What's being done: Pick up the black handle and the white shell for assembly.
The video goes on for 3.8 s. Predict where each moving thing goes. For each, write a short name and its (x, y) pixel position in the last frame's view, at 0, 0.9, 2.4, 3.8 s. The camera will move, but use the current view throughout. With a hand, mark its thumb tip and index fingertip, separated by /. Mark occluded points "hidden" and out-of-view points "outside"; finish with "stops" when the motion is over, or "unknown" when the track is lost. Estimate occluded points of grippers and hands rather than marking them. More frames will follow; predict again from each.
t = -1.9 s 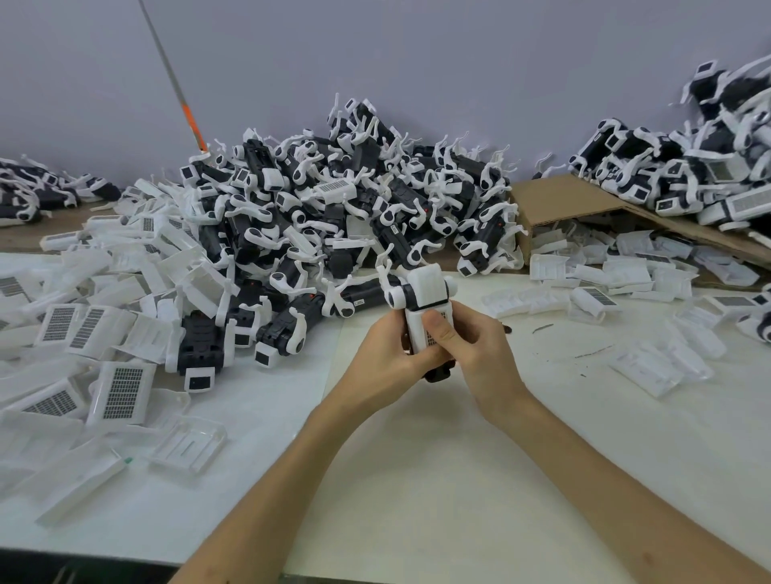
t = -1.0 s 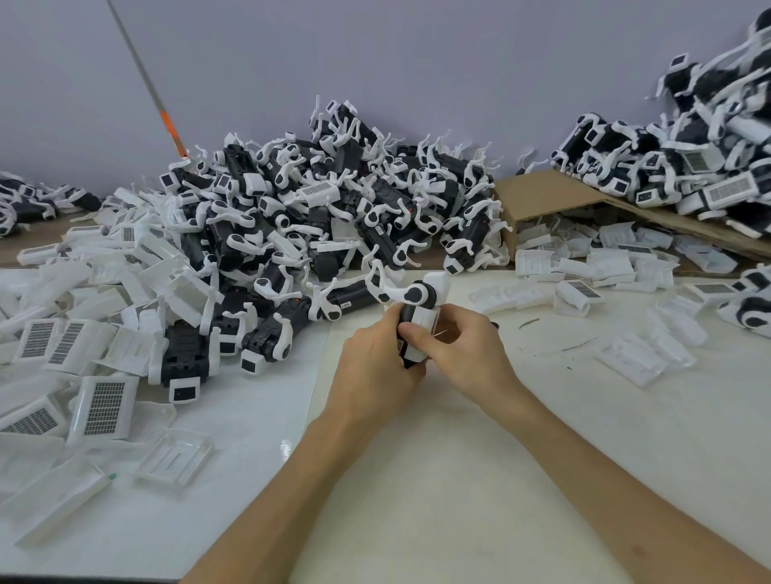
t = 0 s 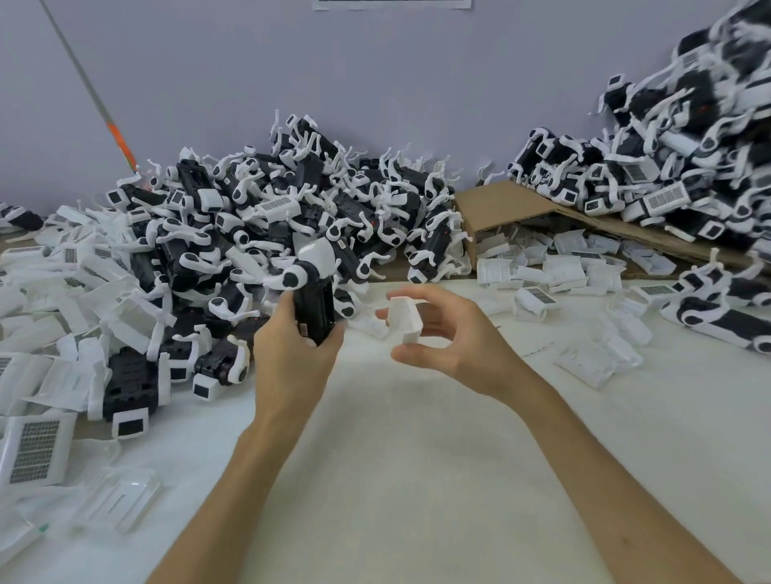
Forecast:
black handle with white legs: (312, 297) (344, 320) (328, 319) (373, 334)
white shell with grid panel: (404, 319) (379, 321) stops
white shell with grid panel: (492, 305) (471, 322) (377, 332) (372, 336)
left hand: (341, 322)/(319, 310) (368, 342)/(361, 326) (362, 326)/(357, 319) (394, 365)/(395, 328)
right hand: (392, 351)/(390, 304) (488, 331)/(473, 308) (377, 355)/(371, 307) (379, 332)/(367, 321)

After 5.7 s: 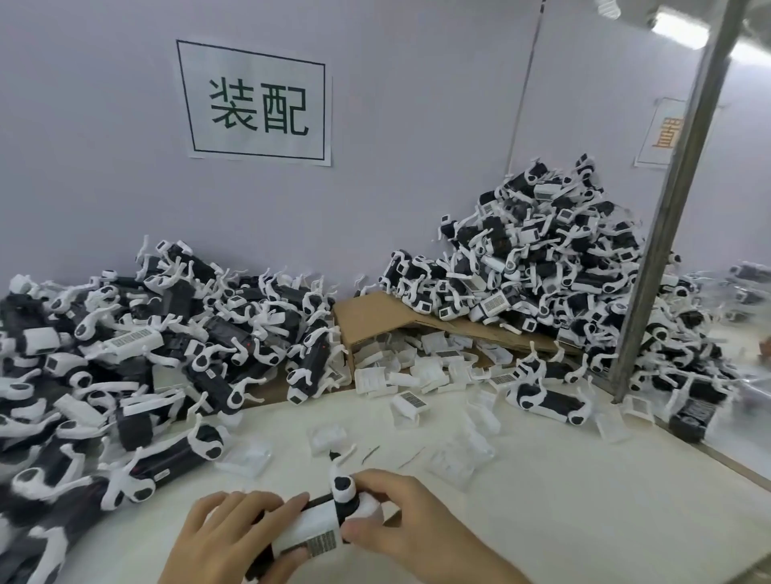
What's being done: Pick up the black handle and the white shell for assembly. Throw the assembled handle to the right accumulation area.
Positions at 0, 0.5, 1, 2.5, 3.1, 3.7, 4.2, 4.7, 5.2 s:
black handle with white legs: (312, 364) (312, 364) (312, 364) (245, 424) (257, 518) (219, 466) (197, 461) (202, 464) (205, 463)

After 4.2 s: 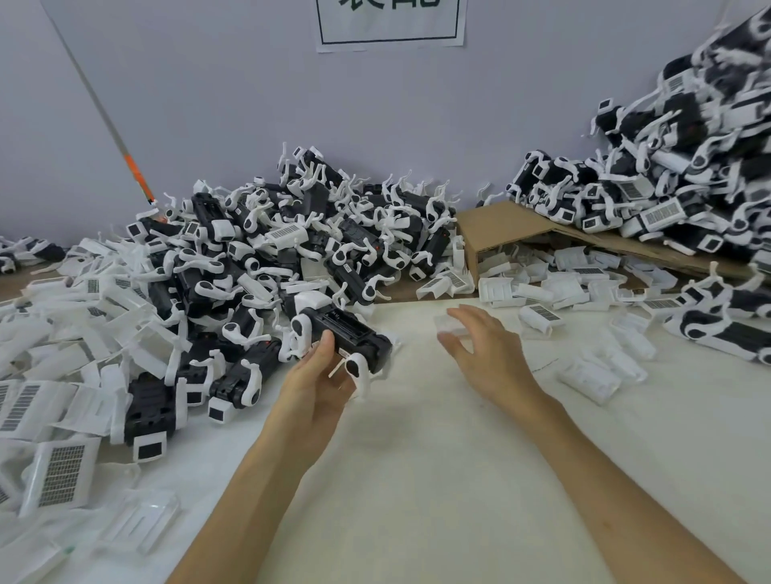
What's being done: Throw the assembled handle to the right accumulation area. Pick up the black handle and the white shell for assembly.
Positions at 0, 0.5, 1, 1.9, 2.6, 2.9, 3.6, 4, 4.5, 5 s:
black handle with white legs: (343, 335) (348, 337) (349, 339) (369, 346) (381, 352) (375, 354) (378, 355) (374, 352) (378, 362) (380, 365)
white shell with grid panel: (451, 325) (451, 325) (453, 342) (403, 348) (384, 346) (373, 353) (376, 352) (374, 358) (368, 383) (368, 383)
left hand: (335, 334)/(356, 328) (340, 332)/(356, 329) (339, 334)/(361, 330) (363, 341)/(378, 340) (372, 347)/(387, 346) (395, 356)/(395, 340) (403, 364)/(399, 349) (402, 383)/(384, 353) (380, 387)/(387, 347) (370, 388)/(385, 352)
right hand: (442, 332)/(448, 311) (459, 349)/(459, 351) (454, 347)/(460, 347) (395, 341)/(409, 335) (397, 345)/(396, 335) (374, 359)/(384, 336) (378, 358)/(372, 355) (381, 362)/(396, 291) (371, 384)/(371, 330) (371, 387)/(370, 338)

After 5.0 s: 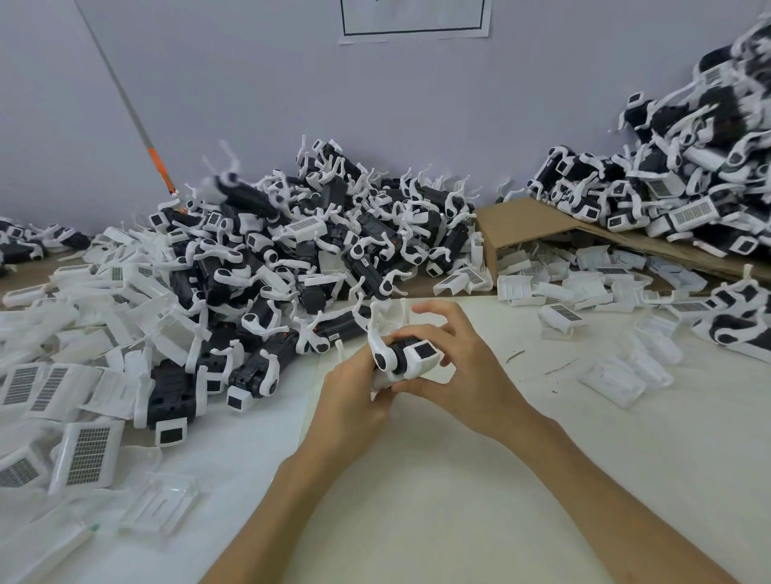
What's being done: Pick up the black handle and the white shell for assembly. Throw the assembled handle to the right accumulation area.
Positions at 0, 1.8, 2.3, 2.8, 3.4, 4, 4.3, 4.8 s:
black handle with white legs: (398, 360) (462, 395) hidden hidden hidden hidden hidden hidden
black handle with white legs: (339, 328) (339, 328) (339, 328) (339, 328) (355, 328) (429, 329) (386, 353) (389, 338)
white shell with grid panel: hidden (416, 324) (416, 324) (416, 324) (416, 324) (416, 324) (416, 324) (425, 341)
white shell with grid panel: (387, 378) (464, 393) hidden hidden hidden hidden hidden hidden
right hand: (390, 382)/(390, 333) (504, 406)/(491, 384) unknown

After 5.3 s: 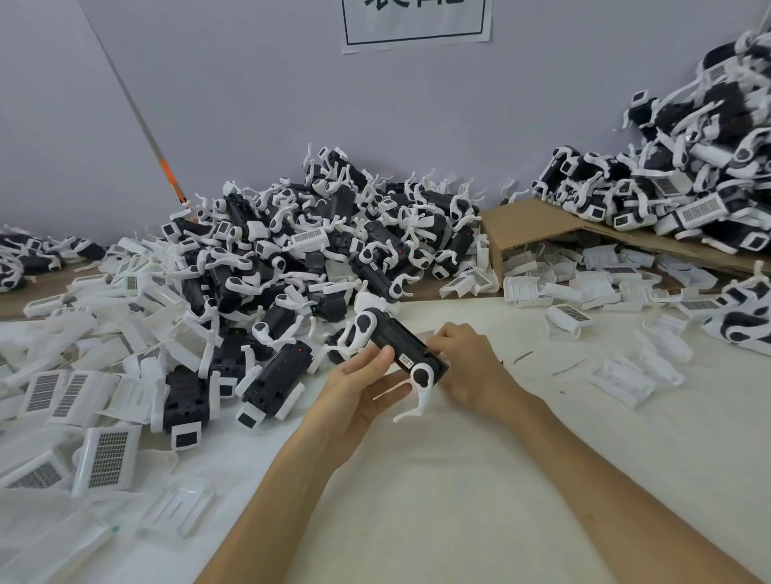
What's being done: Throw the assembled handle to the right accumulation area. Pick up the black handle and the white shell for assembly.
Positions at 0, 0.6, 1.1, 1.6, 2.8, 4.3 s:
black handle with white legs: (399, 344) (390, 342) (388, 346) (408, 358) (394, 346) (398, 353)
white shell with grid panel: (432, 338) (434, 329) (431, 335) (420, 336) (395, 343) (392, 371)
left hand: (394, 350)/(411, 345) (393, 342)/(396, 336) (387, 340)/(394, 345) (403, 350)/(423, 348) (410, 358)/(412, 341) (403, 379)/(394, 361)
right hand: (438, 365)/(422, 358) (417, 353)/(421, 307) (435, 312)/(416, 297) (417, 305)/(396, 319) (396, 325)/(385, 346) (384, 345)/(399, 305)

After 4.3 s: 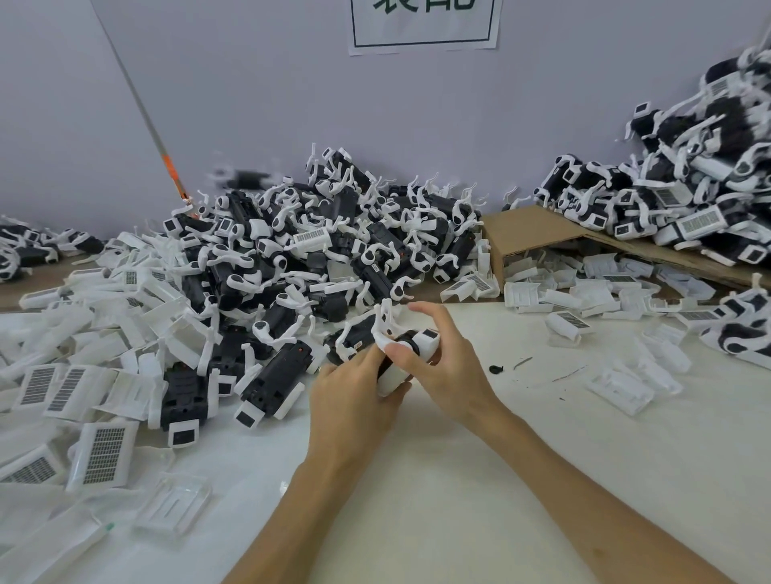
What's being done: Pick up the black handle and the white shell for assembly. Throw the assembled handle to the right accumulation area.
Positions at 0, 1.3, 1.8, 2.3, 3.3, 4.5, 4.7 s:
black handle with white legs: (400, 355) (451, 360) hidden hidden hidden hidden hidden
black handle with white legs: (354, 337) (354, 337) (354, 337) (354, 337) (356, 331) (404, 342) (396, 332)
white shell with grid panel: (395, 373) (455, 356) hidden hidden hidden hidden hidden
left hand: (404, 382)/(395, 363) (341, 328)/(371, 340) unknown
right hand: (387, 347)/(402, 307) (489, 364)/(479, 356) unknown

